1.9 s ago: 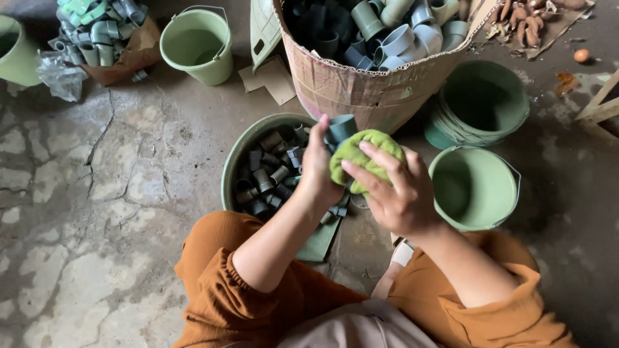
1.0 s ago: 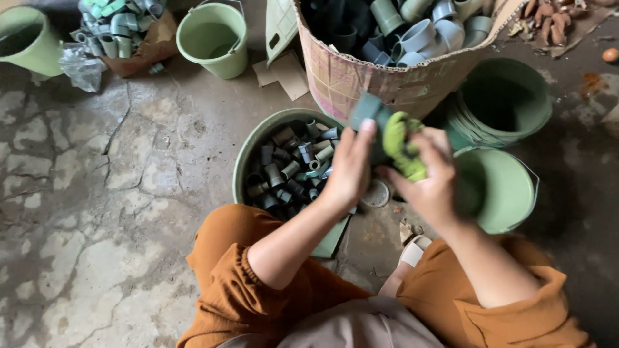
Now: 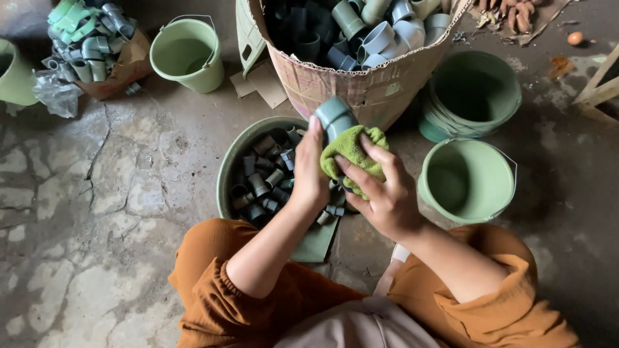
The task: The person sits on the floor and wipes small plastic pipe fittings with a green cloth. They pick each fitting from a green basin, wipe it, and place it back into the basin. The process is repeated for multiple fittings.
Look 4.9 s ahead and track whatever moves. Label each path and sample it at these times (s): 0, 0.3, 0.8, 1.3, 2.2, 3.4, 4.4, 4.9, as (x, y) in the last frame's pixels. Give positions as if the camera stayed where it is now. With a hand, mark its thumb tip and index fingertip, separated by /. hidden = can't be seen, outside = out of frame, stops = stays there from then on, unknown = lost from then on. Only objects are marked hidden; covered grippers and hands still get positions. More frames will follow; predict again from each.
green cloth with black trim: (355, 155) (391, 143) (405, 164) (367, 144) (389, 158) (443, 113) (417, 118) (425, 118)
blue-gray pipe elbow: (337, 122) (335, 140) (365, 143) (345, 152) (363, 163) outside stops
left hand: (314, 121)/(338, 125) (315, 116)/(357, 141) (368, 144)/(354, 141) (329, 129)/(342, 141) (377, 190)/(350, 150) (403, 63)/(390, 65) (300, 158)/(292, 153) (254, 186)/(251, 183)
right hand: (344, 182)/(344, 155) (389, 128)/(388, 118) (376, 147)/(390, 134) (359, 168)/(353, 148) (395, 147)/(382, 135) (456, 93)/(444, 103) (433, 129)/(406, 106) (449, 102)/(413, 97)

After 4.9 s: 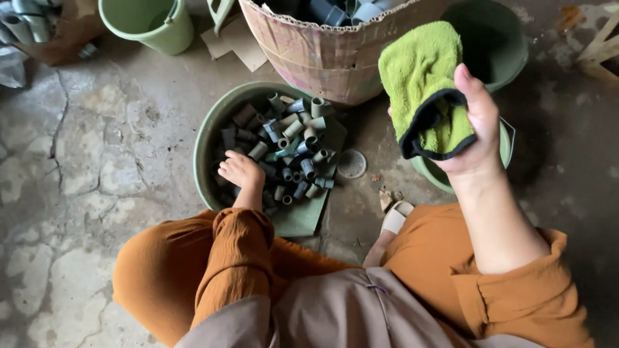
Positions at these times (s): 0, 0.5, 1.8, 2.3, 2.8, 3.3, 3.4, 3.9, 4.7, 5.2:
green cloth with black trim: (427, 89) (411, 93) (405, 108) (393, 120) (360, 121) (347, 140) (341, 141) (344, 139) (362, 136) (367, 131)
gray-green straight pipe adapter: hidden (303, 94) (341, 102) (376, 134) (349, 136) (327, 112) (305, 112) (324, 128) (339, 118) (343, 115)
left hand: (237, 161)/(233, 158) (306, 102)/(295, 96) (334, 118)/(333, 83) (380, 159)/(357, 103) (337, 129)/(349, 105) (300, 101)/(319, 86) (274, 97)/(294, 89) (313, 122)/(319, 121) (353, 127)/(329, 107) (357, 130)/(333, 104)
right hand: (458, 69)/(413, 61) (429, 86)/(433, 66) (400, 118)/(395, 98) (417, 104)/(403, 96) (343, 147)/(349, 107) (341, 171)/(337, 139) (341, 168)/(335, 146) (357, 136)/(348, 92) (363, 127)/(366, 87) (368, 124)/(370, 93)

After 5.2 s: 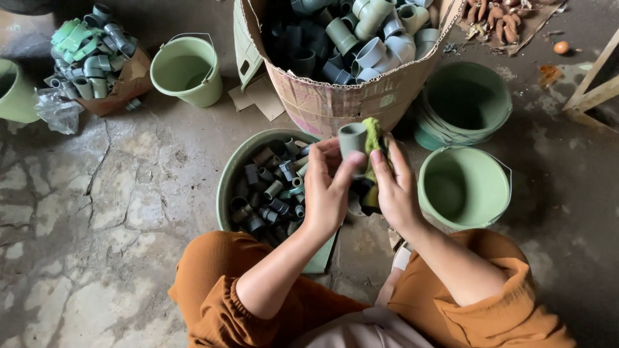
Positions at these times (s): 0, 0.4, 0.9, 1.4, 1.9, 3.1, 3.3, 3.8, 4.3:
green cloth with black trim: (372, 159) (372, 166) (371, 165) (373, 163) (380, 150) (385, 157) (396, 151) (447, 123) (455, 121)
gray-green straight pipe adapter: (353, 146) (354, 153) (352, 155) (355, 155) (346, 158) (361, 164) (357, 160) (360, 168) hidden
left hand: (364, 156)/(344, 138) (355, 153)/(344, 138) (357, 149)/(354, 138) (366, 157)/(358, 143) (335, 144)/(346, 158) (361, 169)/(362, 139) (374, 167)/(358, 134) (364, 170)/(370, 170) (402, 7)/(394, 17)
right hand: (373, 153)/(374, 130) (373, 151)/(370, 132) (370, 150)/(369, 131) (370, 150)/(370, 132) (370, 157)/(371, 133) (383, 163)/(373, 139) (391, 144)/(386, 126) (444, 123)/(435, 117) (469, 127)/(432, 111)

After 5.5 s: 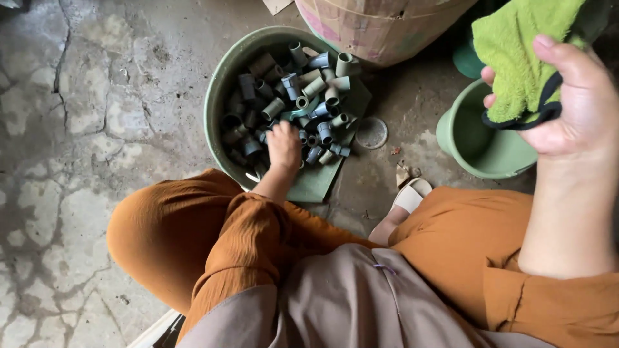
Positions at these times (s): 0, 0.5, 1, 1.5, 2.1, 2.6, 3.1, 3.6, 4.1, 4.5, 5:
green cloth with black trim: (522, 60) (509, 52) (465, 60) (420, 58) (425, 76) (423, 123) (446, 81) (417, 131) (464, 80) (441, 92) (466, 70)
olive pipe reducer: hidden hidden (369, 78) (384, 74) (385, 44) (411, 69) (416, 56) (413, 45) (430, 80) (406, 50) (399, 46)
left hand: (292, 140)/(291, 132) (251, 134)/(240, 120) (364, 72)/(351, 55) (392, 37)/(398, 36) (387, 30)/(387, 18) (403, 41)/(422, 22) (445, 84)/(417, 37) (421, 71)/(418, 25) (425, 85)/(441, 43) (401, 80)/(398, 34) (421, 73)/(403, 35)
right hand: (536, 41)/(517, 24) (518, 41)/(515, 20) (493, 34)/(475, 32) (412, 95)/(404, 62) (418, 100)/(398, 79) (435, 72)/(413, 75) (410, 93)/(451, 61) (442, 62)/(402, 92) (456, 76)/(468, 65) (416, 100)/(437, 85) (459, 66)/(478, 52)

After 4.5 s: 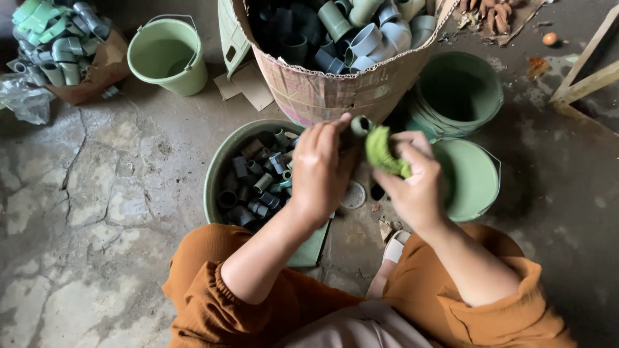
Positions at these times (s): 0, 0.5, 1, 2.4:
green cloth with black trim: (385, 155) (400, 139) (435, 122) (394, 130)
left hand: (357, 149)/(348, 122) (368, 144)/(353, 122) unknown
right hand: (369, 161)/(382, 151) (394, 137)/(405, 128) (441, 103)/(437, 105) (413, 110)/(410, 111)

